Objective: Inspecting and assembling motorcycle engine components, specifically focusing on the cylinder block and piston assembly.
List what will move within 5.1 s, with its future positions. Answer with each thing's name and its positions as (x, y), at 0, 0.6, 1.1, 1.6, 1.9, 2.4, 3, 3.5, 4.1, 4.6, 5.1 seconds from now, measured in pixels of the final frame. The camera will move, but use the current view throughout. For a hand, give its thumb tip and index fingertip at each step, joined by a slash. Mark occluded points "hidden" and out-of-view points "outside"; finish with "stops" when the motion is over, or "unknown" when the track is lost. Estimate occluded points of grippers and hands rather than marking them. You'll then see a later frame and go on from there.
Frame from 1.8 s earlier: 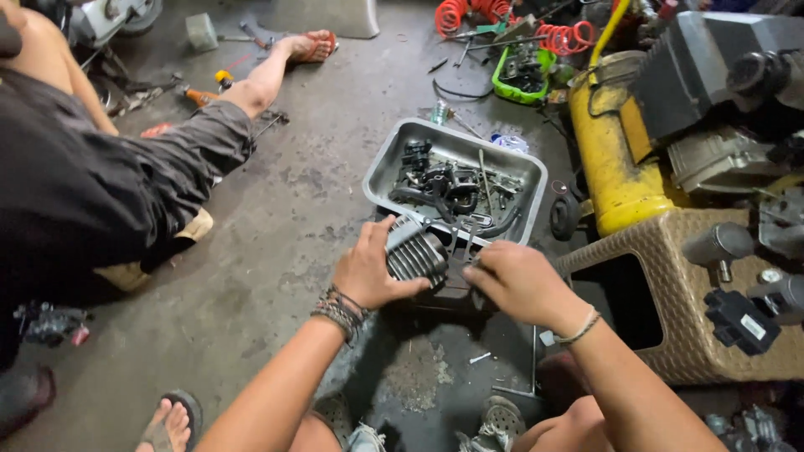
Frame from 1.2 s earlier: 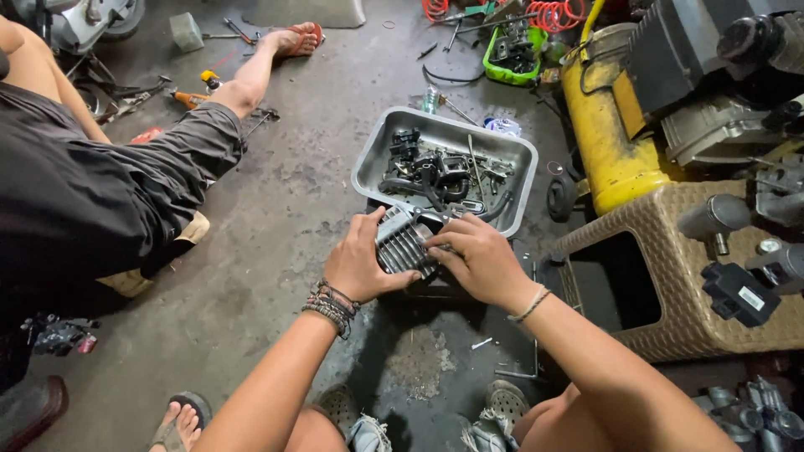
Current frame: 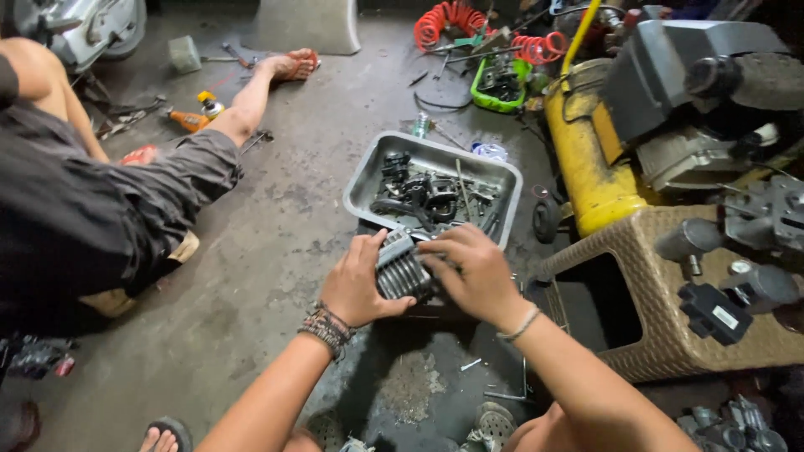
small metal hand tool: (440, 260) (451, 274) (436, 272) (439, 255) (438, 278) (450, 262) (451, 271) (431, 271) (435, 261) (431, 281) (418, 258)
right hand: (427, 259)/(425, 253) (444, 284)/(463, 294) (426, 272)/(431, 272) (428, 259)/(426, 256) (428, 284)/(432, 283) (438, 265)/(434, 260) (445, 281)/(461, 287) (422, 272)/(422, 269) (416, 262)/(412, 255) (426, 291)/(443, 292) (404, 266)/(402, 258)

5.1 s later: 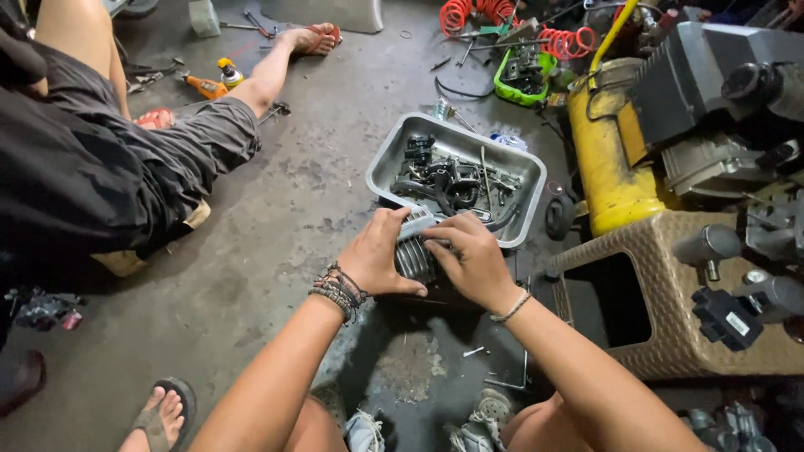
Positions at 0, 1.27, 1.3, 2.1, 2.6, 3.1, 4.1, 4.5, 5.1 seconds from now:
finned metal cylinder block: (416, 249) (414, 242) (414, 241) (412, 239) (402, 238) (412, 239) stops
small metal hand tool: (442, 242) hidden hidden hidden hidden (459, 248) (466, 269) (459, 238) (444, 261)
left hand: (419, 292)/(408, 207) (422, 280)/(397, 205) (421, 280)/(396, 204) (417, 280)/(391, 204) (412, 285)/(387, 202) (416, 278)/(390, 199) (420, 279)/(388, 201) (421, 275)/(391, 201) (421, 279)/(397, 204)
right hand: (428, 249)/(426, 241) (433, 286)/(445, 281) (438, 288)/(450, 285) (431, 280)/(435, 279) (406, 244)/(401, 237) (449, 260)/(452, 260) (459, 277)/(471, 280) (447, 241)/(443, 239) (437, 269)/(445, 271)

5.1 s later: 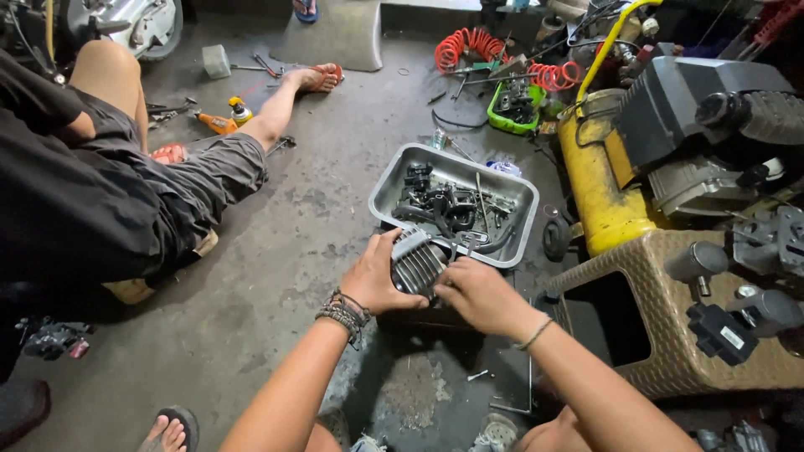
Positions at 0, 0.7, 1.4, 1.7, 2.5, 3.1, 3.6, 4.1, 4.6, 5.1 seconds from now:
small metal hand tool: (446, 282) (433, 285) (433, 265) (448, 291) (434, 272) (456, 263) (441, 275) (456, 253) (431, 256) (463, 282)
right hand: (440, 291)/(447, 292) (423, 288)/(425, 282) (423, 266)/(422, 258) (436, 294)/(445, 291) (423, 277)/(424, 271) (445, 267)/(440, 261) (435, 285)/(444, 284) (443, 254)/(448, 255) (422, 252)/(416, 246) (460, 289)/(471, 295)

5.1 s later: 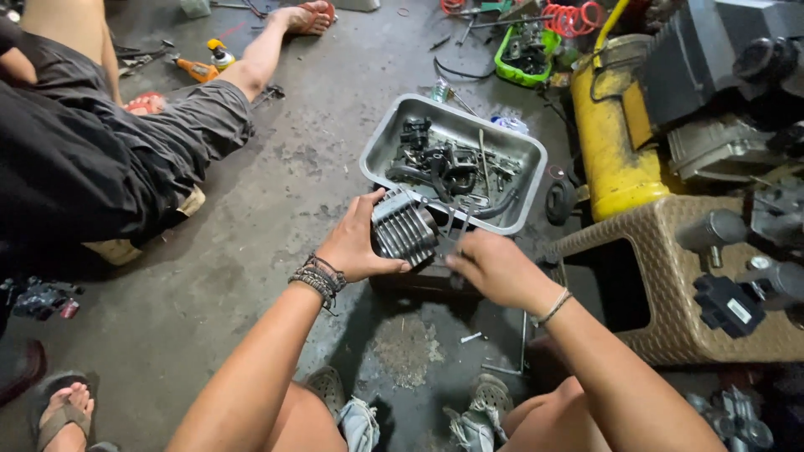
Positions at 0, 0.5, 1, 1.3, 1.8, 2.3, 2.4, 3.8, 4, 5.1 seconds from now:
small metal hand tool: (457, 252) (436, 233) (459, 259) (439, 215) (452, 243) (429, 226) (436, 234) (444, 236) (466, 234) hidden
right hand: (454, 260)/(466, 266) (425, 230)/(427, 229) (454, 270)/(471, 274) (423, 217)/(419, 213) (443, 249)/(444, 252) (421, 224)/(416, 218) (426, 237)/(423, 233) (433, 240)/(437, 241) (453, 241)/(471, 251) (432, 264)/(440, 264)

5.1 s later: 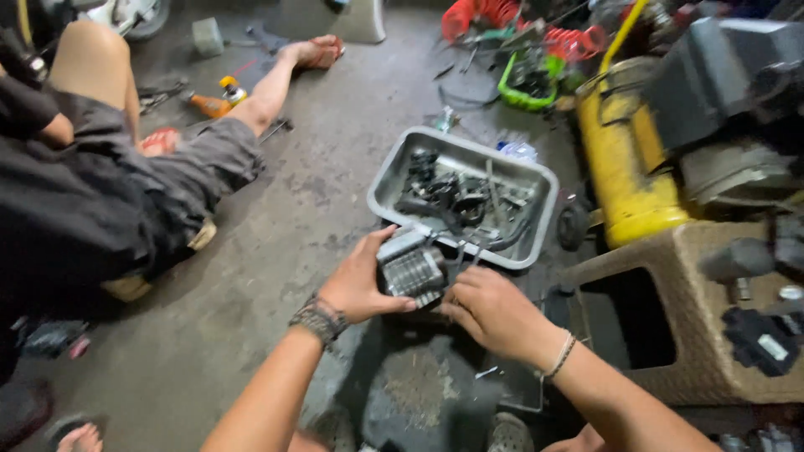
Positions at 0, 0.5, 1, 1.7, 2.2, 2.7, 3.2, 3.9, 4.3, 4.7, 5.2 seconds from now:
small metal hand tool: hidden (433, 258) (470, 262) (476, 270) (436, 270) (467, 261) (432, 280) (426, 272) (459, 282) (426, 264) (453, 271)
right hand: (442, 304)/(450, 303) (422, 261)/(421, 255) (454, 268)/(455, 270) (463, 275)/(469, 283) (430, 274)/(432, 271) (458, 271)/(458, 284) (418, 285)/(425, 280) (413, 275)/(414, 272) (444, 292)/(454, 296) (416, 269)/(413, 260) (434, 281)/(437, 277)

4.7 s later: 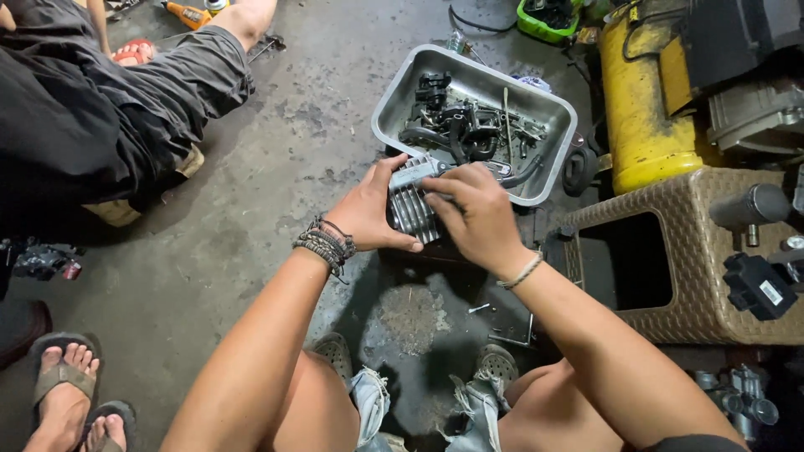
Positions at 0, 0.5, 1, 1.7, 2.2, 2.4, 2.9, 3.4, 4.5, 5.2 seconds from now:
finned metal cylinder block: (413, 201) (421, 201) (421, 198) (418, 197) (416, 196) (414, 194) (422, 200) (413, 196) (436, 206) (437, 220)
small metal hand tool: (442, 196) (471, 205) (446, 242) (431, 236) (432, 202) (427, 202) (463, 234) (437, 197) (479, 226) (522, 196)
left hand: (422, 243)/(408, 155) (423, 245)/(408, 156) (422, 240)/(405, 154) (421, 243)/(407, 156) (421, 246)/(405, 155) (421, 245)/(406, 155) (420, 240)/(406, 153) (425, 247)/(405, 154) (426, 252)/(447, 173) (432, 253)/(427, 186)
right hand: (431, 201)/(428, 192) (451, 214)/(453, 211) (435, 253)/(445, 251) (421, 239)/(416, 228) (418, 208)/(415, 197) (410, 204)/(406, 189) (444, 243)/(451, 244) (419, 198)/(413, 188) (468, 239)/(470, 240) (507, 199)/(501, 198)

